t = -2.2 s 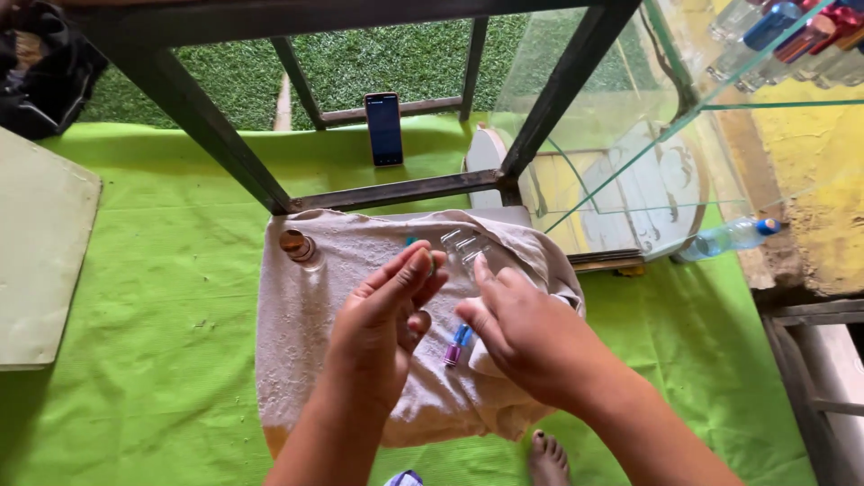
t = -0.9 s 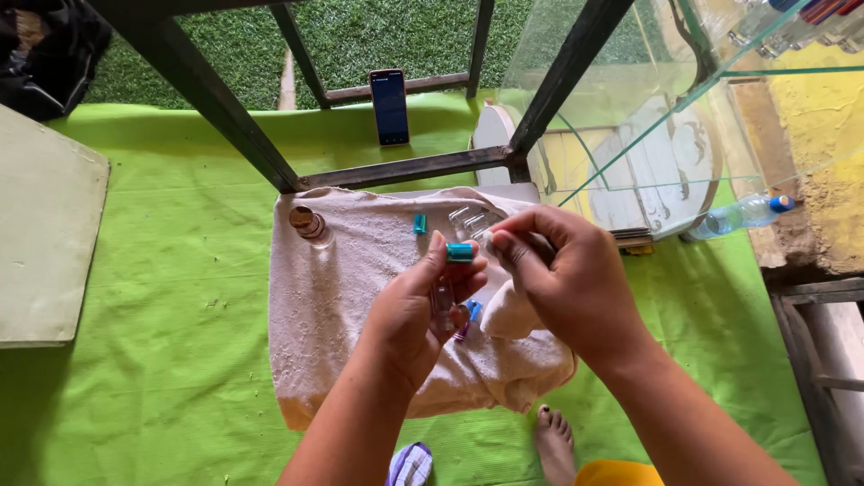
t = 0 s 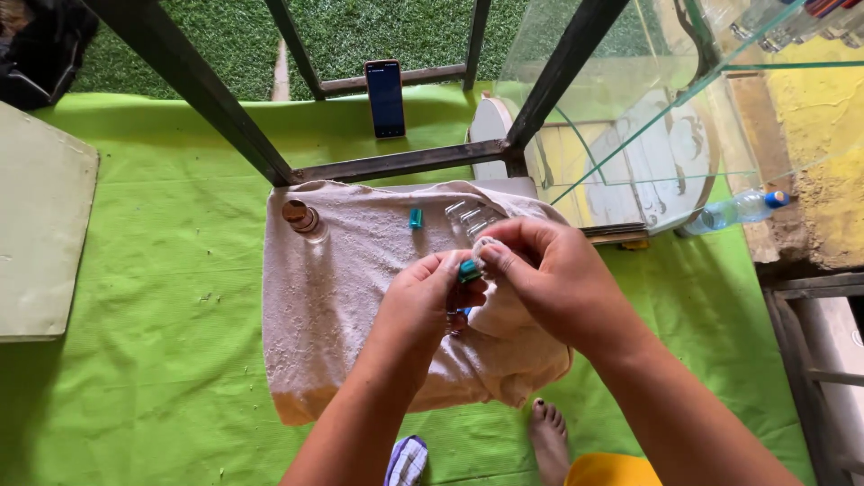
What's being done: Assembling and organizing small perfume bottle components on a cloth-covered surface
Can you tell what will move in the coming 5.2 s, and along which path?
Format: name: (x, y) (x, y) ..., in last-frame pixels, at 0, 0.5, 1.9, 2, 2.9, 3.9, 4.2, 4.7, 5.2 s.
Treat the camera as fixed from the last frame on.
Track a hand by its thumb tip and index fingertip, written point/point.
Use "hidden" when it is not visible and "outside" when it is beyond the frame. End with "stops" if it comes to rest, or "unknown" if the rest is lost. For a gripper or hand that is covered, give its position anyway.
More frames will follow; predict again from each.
teal metallic bottle cap: (468, 270) (453, 258) (445, 278) (459, 291) (453, 300) (456, 297) (450, 293) (465, 274) (466, 277)
left hand: (457, 254)/(479, 258) (440, 247)/(455, 251) (442, 256)/(460, 249) (468, 251)/(476, 248) (472, 246)/(464, 241) (472, 240)/(468, 242) (447, 242)/(458, 260) (468, 268)/(464, 256) (467, 251)/(477, 277)
right hand: (486, 245)/(474, 241) (470, 281)/(471, 256) (498, 264)/(504, 253) (492, 268)/(503, 256) (480, 250)/(474, 245) (479, 254)/(468, 268) (487, 267)/(480, 280) (493, 285)/(484, 275) (485, 272)/(476, 267)

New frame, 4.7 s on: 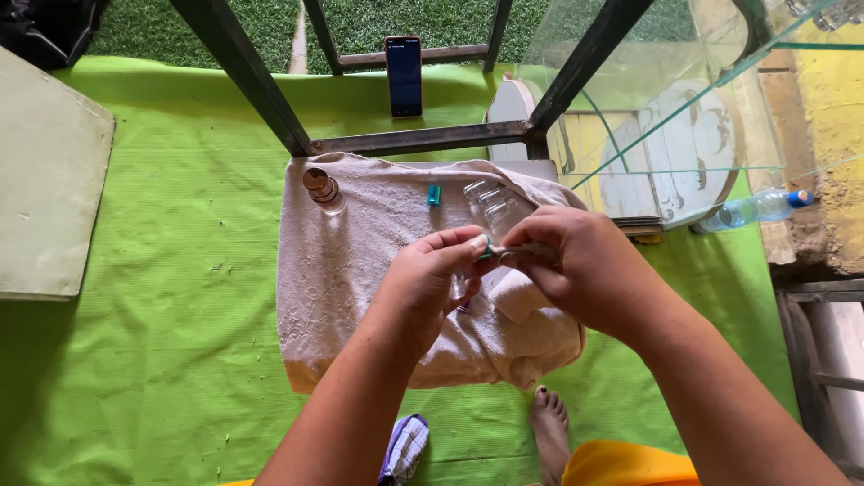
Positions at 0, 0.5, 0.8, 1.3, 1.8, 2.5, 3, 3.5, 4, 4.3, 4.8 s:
teal metallic bottle cap: (485, 252) (485, 256) (477, 253) (496, 256) (493, 242) (486, 245) (474, 251) (476, 248) (478, 246) (482, 237) (491, 223)
small clear glass perfume bottle: (456, 286) hidden hidden hidden hidden hidden (449, 294) (445, 295) (442, 297) hidden hidden
left hand: (489, 246)/(484, 235) (489, 229)/(496, 257) (482, 227)/(479, 250) (502, 239)/(496, 251) (490, 237)/(492, 230) (491, 227)/(480, 247) (481, 209)/(476, 248) (488, 236)/(483, 225) (479, 218)/(482, 243) (492, 236)/(494, 235) (503, 241)/(503, 210)
right hand: (514, 264)/(506, 254) (507, 250)/(498, 245) (504, 274)/(489, 259) (510, 249)/(505, 238) (514, 246)/(508, 227) (504, 247)/(495, 248) (489, 265)/(493, 247) (499, 241)/(499, 232) (491, 254)/(505, 240) (503, 240)/(517, 227) (512, 214)/(518, 211)

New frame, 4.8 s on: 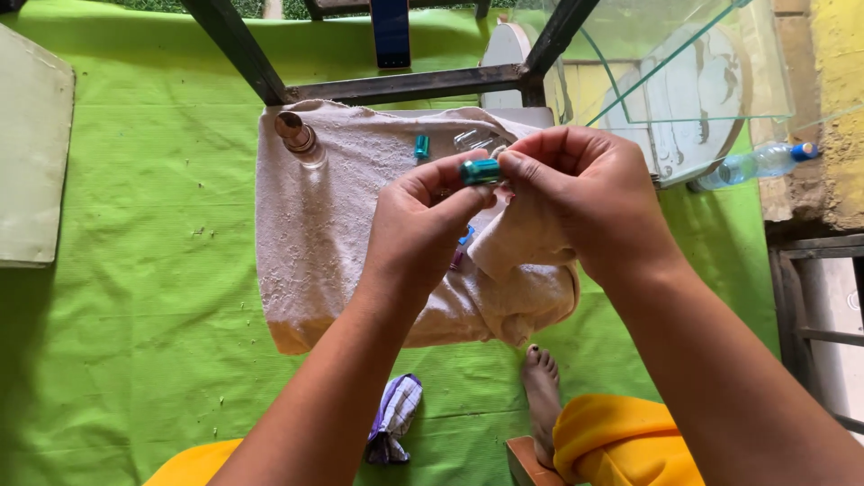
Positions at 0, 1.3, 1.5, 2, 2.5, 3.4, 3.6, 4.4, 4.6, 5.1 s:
teal metallic bottle cap: (479, 171) (479, 188) (469, 198) (471, 184) (467, 169) (471, 186) (484, 176) (469, 188) (483, 186) (491, 220)
small clear glass perfume bottle: hidden hidden (437, 252) (434, 246) (432, 189) hidden hidden (443, 237) (453, 238) (436, 191)
left hand: (492, 191)/(493, 157) (476, 177)/(480, 182) (464, 168)/(476, 191) (461, 171)/(470, 169) (485, 174)/(484, 147) (472, 179)/(468, 184) (469, 181)/(472, 195) (471, 173)/(473, 186) (480, 179)/(480, 196) (443, 180)/(432, 149)
right hand: (503, 160)/(509, 157) (493, 182)/(488, 183) (496, 189)/(483, 183) (485, 177)/(479, 184) (492, 168)/(475, 170) (489, 178)/(475, 183) (491, 179)/(500, 209) (471, 204)/(470, 165) (463, 198)/(454, 169) (482, 239)/(486, 209)

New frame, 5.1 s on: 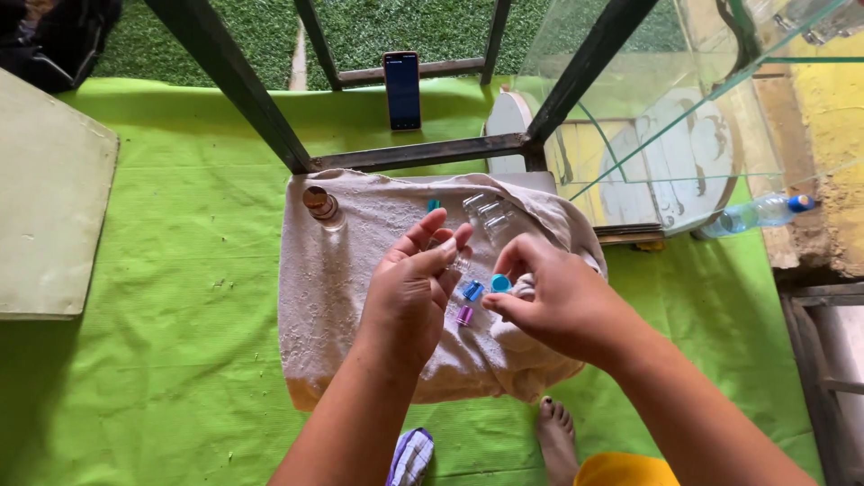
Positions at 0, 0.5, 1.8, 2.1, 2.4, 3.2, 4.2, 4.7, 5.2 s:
teal metallic bottle cap: (499, 283) (498, 266) (520, 251) (503, 250) (482, 235) (490, 253) (488, 259) (488, 263) (501, 263)
small clear glass perfume bottle: (448, 257) (454, 248) (488, 250) (474, 256) (461, 253) (466, 262) (458, 260) (460, 261) hidden
left hand: (454, 247)/(444, 218) (484, 238)/(462, 224) (504, 259)/(494, 233) (509, 261)/(499, 241) (475, 231)/(477, 229) (476, 231)/(491, 246) (466, 235)/(477, 244) (468, 234)/(476, 237) (494, 245)/(504, 244)
right hand: (491, 302)/(495, 273) (489, 286)/(490, 263) (522, 220)/(543, 292) (508, 224)/(530, 297) (530, 242)/(488, 210) (496, 266)/(496, 252) (500, 256)/(503, 280) (498, 250)/(498, 266) (502, 235)/(512, 275)

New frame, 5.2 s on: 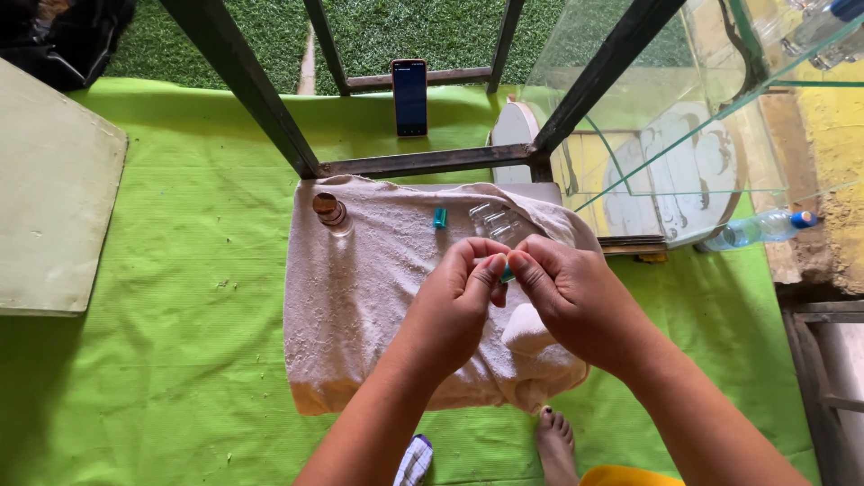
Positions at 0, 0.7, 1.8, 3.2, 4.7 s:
teal metallic bottle cap: (506, 271) (497, 249) outside hidden hidden
pale pink towel: (436, 294) (454, 298) hidden (563, 222) (439, 298)
left hand: (500, 253)/(509, 252) (484, 264)/(497, 215) outside outside (500, 263)/(487, 252)
right hand: (509, 244)/(517, 283) (512, 239)/(498, 255) (572, 192)/(568, 173) (635, 47)/(620, 51) (575, 290)/(591, 262)

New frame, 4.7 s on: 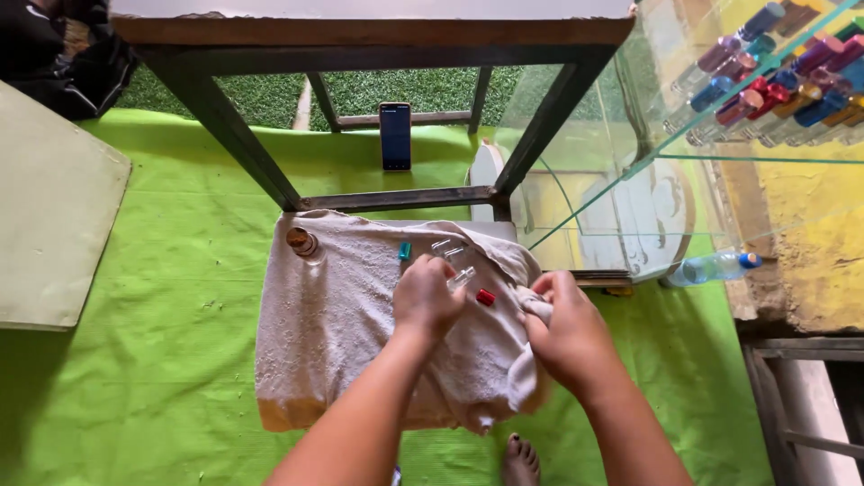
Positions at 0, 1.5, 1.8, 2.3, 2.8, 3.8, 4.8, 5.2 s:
small clear glass perfume bottle: (460, 278) (469, 317) (475, 320) (465, 308) (469, 303) (461, 303) (416, 305) (430, 308)
left hand: (463, 293)/(453, 281) (473, 308)/(477, 320) (475, 327)/(468, 311) (452, 284)/(462, 334) (452, 282)/(478, 341) (470, 314)/(460, 289) (381, 270)/(446, 292) (401, 269)/(440, 320)
right hand: (520, 319)/(536, 295) (467, 289)/(484, 319) (480, 291)/(477, 330) (476, 273)/(495, 314) (479, 271)/(493, 311) (480, 262)/(466, 320) (423, 320)/(414, 310) (438, 310)/(428, 301)

